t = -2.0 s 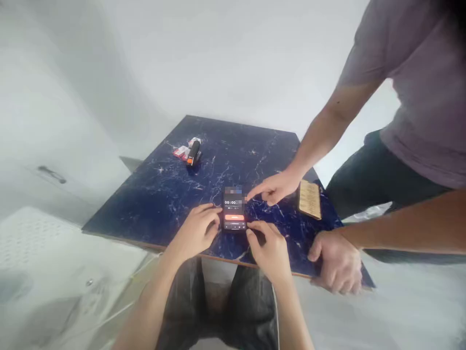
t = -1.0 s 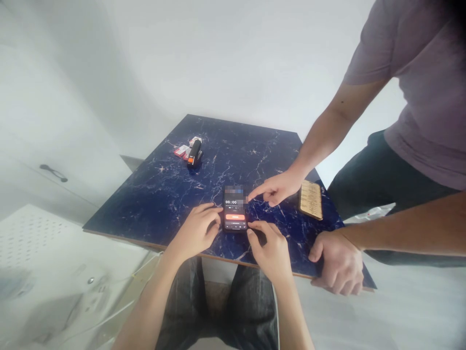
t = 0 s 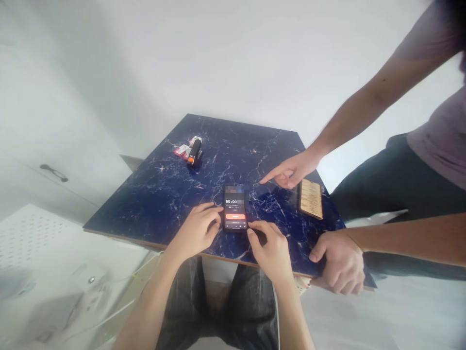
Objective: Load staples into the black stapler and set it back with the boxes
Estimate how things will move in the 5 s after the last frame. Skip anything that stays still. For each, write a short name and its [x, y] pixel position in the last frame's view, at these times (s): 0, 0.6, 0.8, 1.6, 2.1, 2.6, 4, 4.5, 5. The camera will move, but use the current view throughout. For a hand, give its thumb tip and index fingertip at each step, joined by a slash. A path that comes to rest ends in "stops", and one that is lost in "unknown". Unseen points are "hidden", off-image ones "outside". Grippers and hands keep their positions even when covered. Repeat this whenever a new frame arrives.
black smartphone: [234, 208] [232, 208] [231, 208] [218, 208] [161, 243] [68, 266] [104, 260] stops
left hand: [216, 223]/[220, 226] [216, 221]/[220, 224] [216, 219]/[221, 221] [220, 226]/[211, 199] [153, 263]/[145, 228] [88, 266]/[53, 276] [122, 258]/[99, 271] [173, 165]/[166, 155] [193, 161]/[190, 151]
right hand: [253, 230]/[250, 226] [247, 229]/[245, 217] [244, 226]/[244, 213] [240, 228]/[237, 220] [237, 233]/[235, 225] [231, 235]/[229, 226] [232, 235]/[228, 228] [232, 232]/[229, 225] [231, 212]/[226, 204]

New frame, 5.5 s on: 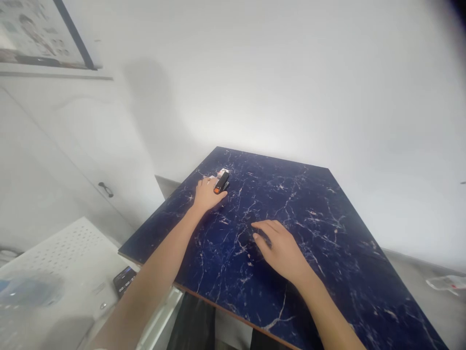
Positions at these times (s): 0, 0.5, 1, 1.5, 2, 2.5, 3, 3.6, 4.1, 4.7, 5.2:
black and orange stapler: [221, 182] [223, 182] [224, 186] [229, 198] [244, 210] [258, 221] [259, 227] [253, 226] [253, 227] [257, 229] [240, 240]
white staple box with black picture: [222, 172] [222, 172] [222, 172] [228, 179] [269, 201] [277, 218] [275, 218] [276, 218] [276, 218] [275, 219] [258, 211]
red and white staple box: hidden hidden [217, 182] [222, 192] [239, 202] [256, 210] [254, 215] stops
red and white staple box: hidden hidden hidden [221, 190] [237, 198] [254, 205] stops
left hand: [224, 193]/[218, 181] [225, 193]/[215, 177] [224, 195]/[221, 185] [228, 208]/[227, 196] [242, 222]/[243, 207] [251, 233]/[259, 221] [253, 235]/[258, 227] [243, 219]/[244, 220] [242, 220]/[243, 220] [244, 234]/[250, 221] [223, 240]/[234, 234]
right hand: [258, 234]/[251, 227] [259, 234]/[251, 228] [245, 179]/[241, 176] [228, 176]/[225, 177] [273, 207]/[266, 198] [282, 225]/[271, 213] [283, 227]/[273, 217] [268, 237]/[261, 223] [269, 240]/[265, 232] [287, 218]/[281, 216] [263, 219]/[257, 216]

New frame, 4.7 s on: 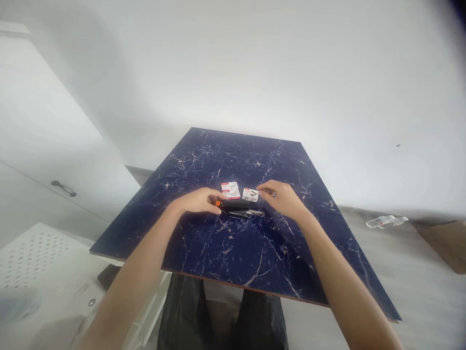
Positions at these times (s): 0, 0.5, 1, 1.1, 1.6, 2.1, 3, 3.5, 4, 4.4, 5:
black and orange stapler: [234, 206] [218, 219] [221, 210] [222, 210] [220, 215] [225, 209] [229, 204] [229, 204] [229, 204] [229, 205] [233, 204]
white staple box with black picture: [250, 194] [235, 190] [257, 195] [256, 194] [262, 195] stops
silver strip of staples: hidden hidden hidden hidden [211, 239] [211, 238] [248, 213] [246, 211] [250, 211] [248, 210] hidden
left hand: [221, 213]/[228, 200] [201, 221]/[212, 214] [209, 212]/[216, 205] [209, 212]/[217, 204] [208, 217]/[217, 210] [215, 213]/[217, 203] [220, 209]/[220, 199] [219, 209]/[220, 199] [218, 207]/[222, 198] [215, 204]/[222, 200] [222, 210]/[227, 203]
right hand: [261, 192]/[256, 191] [240, 196]/[234, 194] [258, 196]/[250, 192] [254, 195]/[245, 191] [238, 209]/[230, 211] [213, 240]/[214, 243] [256, 218]/[252, 217] [253, 213]/[250, 214] [259, 215]/[258, 212] [256, 213]/[253, 209] [252, 210]/[248, 210]

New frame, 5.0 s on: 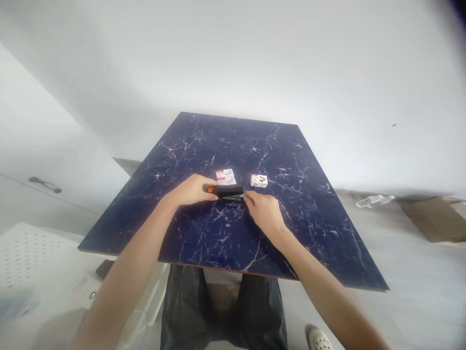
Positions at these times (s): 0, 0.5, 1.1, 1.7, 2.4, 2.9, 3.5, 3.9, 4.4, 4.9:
black and orange stapler: [228, 192] [229, 192] [234, 192] [239, 190] [251, 191] [251, 190] [251, 191] [252, 190] [253, 190] [256, 188]
white staple box with black picture: [258, 181] [258, 181] [258, 179] [247, 173] [248, 173] [248, 173] [243, 176] stops
red and white staple box: [226, 181] [226, 181] [226, 181] [229, 182] [236, 194] [236, 194] [238, 197] [239, 200] [241, 199] [243, 200]
red and white staple box: [224, 173] [224, 173] [224, 173] [226, 175] [220, 184] [241, 179] [241, 184] [240, 188] [241, 187] [244, 188]
left hand: [217, 198]/[222, 191] [221, 199]/[224, 191] [231, 203]/[229, 196] [230, 183]/[231, 176] [224, 194]/[228, 175] [243, 184]/[249, 173] [236, 181]/[248, 180] [232, 214]/[244, 181] [239, 210]/[244, 185] [240, 212]/[244, 184]
right hand: [248, 197]/[244, 196] [246, 201]/[248, 176] [264, 183]/[258, 174] [237, 188]/[244, 175] [251, 190]/[256, 170] [250, 190]/[254, 172] [250, 189]/[253, 175] [251, 190]/[251, 176] [253, 190]/[252, 182] [257, 196]/[257, 181]

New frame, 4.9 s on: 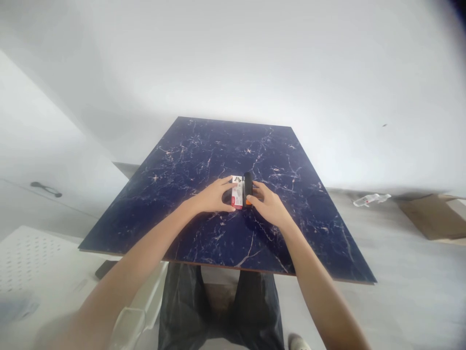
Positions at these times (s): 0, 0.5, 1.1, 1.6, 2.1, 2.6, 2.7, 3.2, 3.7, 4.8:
black and orange stapler: [248, 189] [277, 180] [312, 180] [313, 177] [313, 175] [315, 176] [314, 175] [311, 173] [312, 172] [315, 181]
white staple box with black picture: [237, 180] [264, 174] [297, 173] stops
red and white staple box: [237, 199] [266, 192] [302, 189] [301, 187] [299, 185] [300, 187] [299, 187] [297, 183] [297, 181] [302, 190]
red and white staple box: [237, 189] [265, 182] [300, 180] [299, 179] [297, 178] [298, 179] [298, 179] [297, 177] [297, 177] [299, 181]
left hand: [234, 211]/[238, 185] [263, 200]/[267, 179] [302, 200]/[300, 174] [259, 206]/[262, 199] [245, 193]/[249, 192] [245, 195]/[250, 194] [245, 195]/[250, 194] [245, 196]/[250, 194] [245, 196]/[250, 195] [224, 222]/[228, 213]
right hand: [249, 196]/[250, 182] [279, 188]/[277, 177] [313, 185]/[315, 177] [294, 189]/[310, 172] [296, 188]/[300, 181] [293, 189]/[302, 178] [290, 188]/[304, 173] [295, 184]/[296, 174] [295, 185]/[296, 174] [292, 209]/[290, 198]

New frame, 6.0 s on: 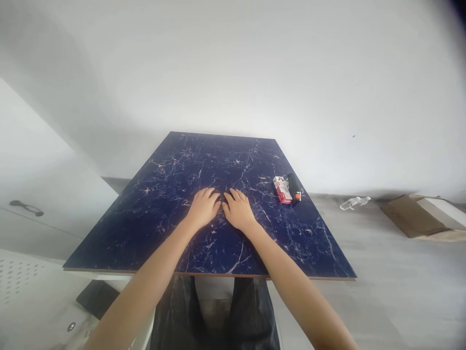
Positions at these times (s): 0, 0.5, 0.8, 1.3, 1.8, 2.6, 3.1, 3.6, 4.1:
black and orange stapler: [295, 187] [295, 187] [295, 187] [295, 187] [293, 181] [277, 176] [190, 170] [165, 175] [164, 181]
white staple box with black picture: [279, 180] [279, 180] [279, 180] [279, 180] [278, 180] [264, 177] [183, 173] [163, 170] [163, 171]
red and white staple box: [285, 195] [285, 195] [285, 195] [285, 195] [282, 190] [267, 185] [185, 181] hidden hidden
red and white staple box: [282, 187] [282, 187] [282, 187] [282, 187] [281, 185] [266, 181] [184, 177] [170, 178] [155, 179]
left hand: [218, 202]/[220, 195] [218, 202]/[219, 194] [218, 202]/[220, 195] [218, 202]/[219, 195] [219, 199]/[220, 194] [219, 200]/[224, 196] [164, 183]/[169, 176] [172, 183]/[170, 175] [156, 187]/[156, 181]
right hand: [224, 203]/[224, 194] [224, 203]/[224, 194] [224, 202]/[224, 194] [224, 202]/[223, 194] [279, 189]/[287, 178] [266, 186]/[268, 178] [187, 184]/[189, 176] [178, 184]/[176, 168] [182, 185]/[180, 182]

